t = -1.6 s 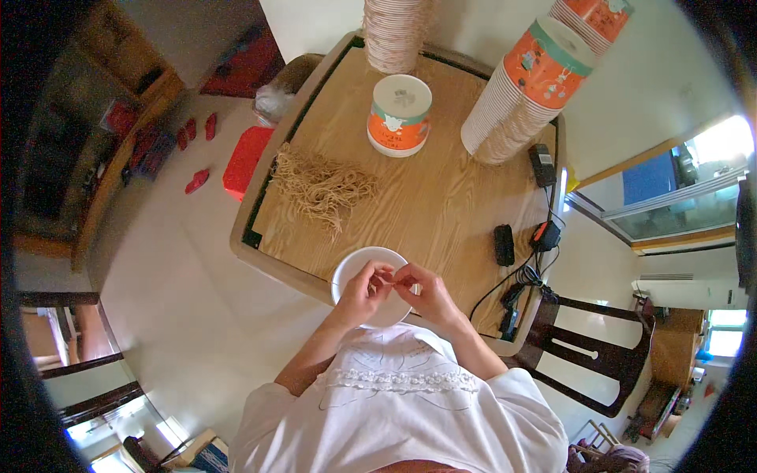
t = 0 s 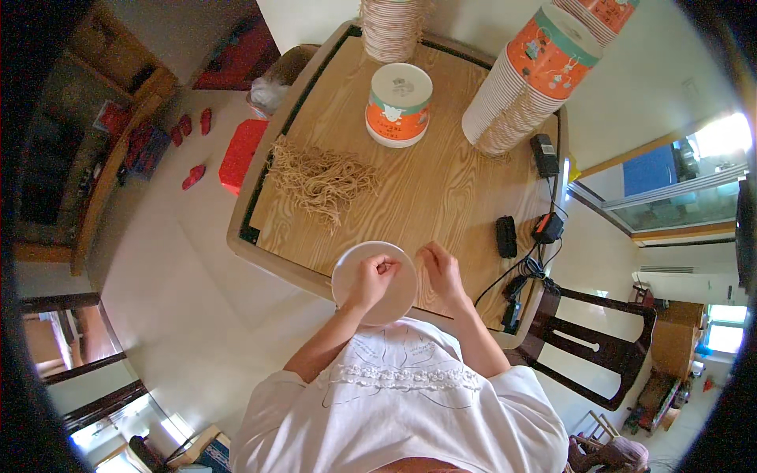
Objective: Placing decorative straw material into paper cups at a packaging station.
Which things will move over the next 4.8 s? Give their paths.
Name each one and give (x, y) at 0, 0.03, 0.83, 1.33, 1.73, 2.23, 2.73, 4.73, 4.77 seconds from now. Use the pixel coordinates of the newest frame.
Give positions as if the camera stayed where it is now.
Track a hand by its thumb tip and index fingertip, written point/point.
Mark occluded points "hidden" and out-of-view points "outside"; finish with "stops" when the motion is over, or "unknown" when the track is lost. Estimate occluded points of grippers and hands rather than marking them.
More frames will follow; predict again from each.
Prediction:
orange paper cup with white interior: (374, 284) (373, 284) (374, 283) (375, 281) (411, 285) (426, 289) stops
tan twine strand: (403, 260) (403, 260) (403, 257) (407, 253) (409, 240) (418, 243) (416, 241) (413, 247) (413, 248)
left hand: (397, 265)/(395, 263) (396, 265)/(394, 263) (400, 261)/(398, 260) (398, 258)/(399, 251) (405, 247)/(399, 244) (419, 245)/(419, 244) (415, 244)/(416, 244) stops
right hand: (421, 254)/(419, 257) (423, 252)/(421, 255) (416, 256)/(412, 251) (415, 256)/(414, 253) (418, 234)/(421, 231) (419, 237)/(419, 234) (416, 235)/(422, 239) (418, 250)/(418, 247) (418, 251)/(418, 247)

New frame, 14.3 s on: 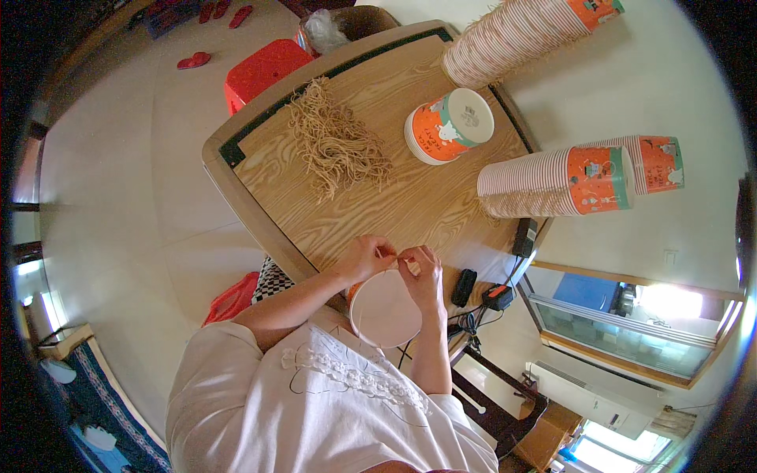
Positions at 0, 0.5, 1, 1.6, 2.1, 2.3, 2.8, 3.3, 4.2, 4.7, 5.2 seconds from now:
left hand: (392, 259)/(389, 256) (391, 257)/(389, 254) (393, 262)/(390, 258) (393, 259)/(390, 256) (394, 259)/(391, 256) (394, 259)/(390, 257) (394, 260)/(391, 257) (393, 259)/(390, 255) (393, 258)/(389, 255) (391, 259)/(388, 245) (388, 243)/(387, 229)

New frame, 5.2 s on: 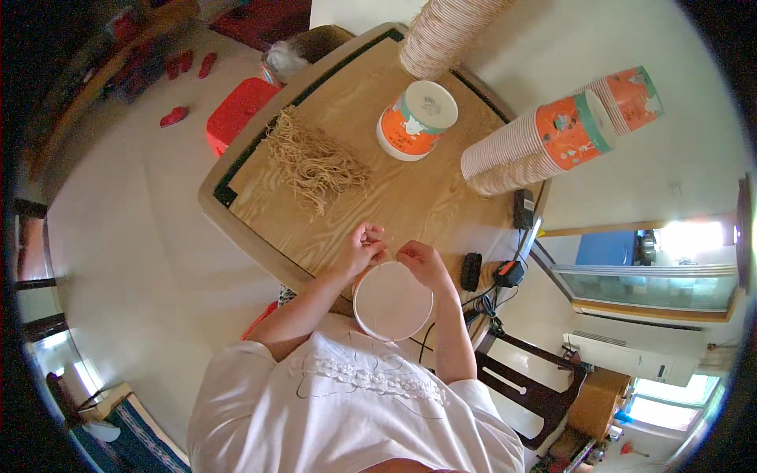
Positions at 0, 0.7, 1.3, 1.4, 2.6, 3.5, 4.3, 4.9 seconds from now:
left hand: (384, 244)/(380, 230) (390, 249)/(386, 247) (381, 246)/(381, 241) (381, 246)/(381, 241) (386, 252)/(383, 249) stops
right hand: (399, 256)/(399, 257) (401, 251)/(403, 250) (394, 253)/(395, 254) (394, 253)/(395, 254) (396, 251)/(396, 245) (392, 253)/(393, 245) (392, 253)/(394, 248) (396, 245)/(397, 241)

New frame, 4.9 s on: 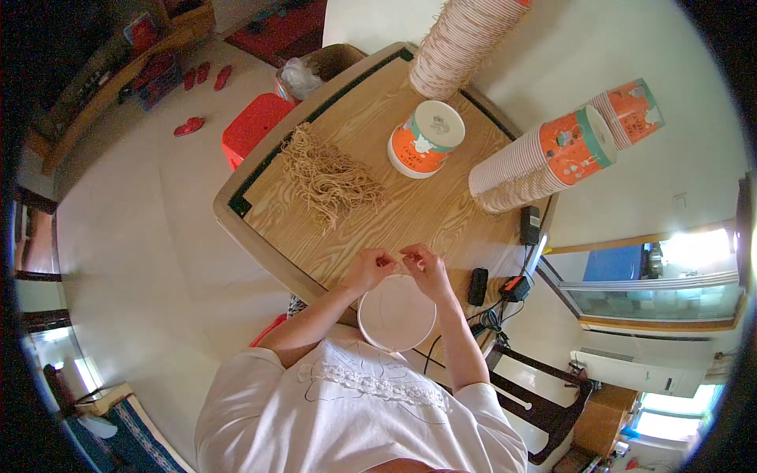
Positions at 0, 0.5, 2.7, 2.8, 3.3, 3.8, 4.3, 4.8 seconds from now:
right hand: (406, 259)/(407, 255) (399, 269)/(397, 268) (415, 255)/(411, 248) (410, 257)/(405, 245) (413, 251)/(410, 249) (408, 254)/(406, 249) (403, 261)/(403, 259) (400, 265)/(400, 262)

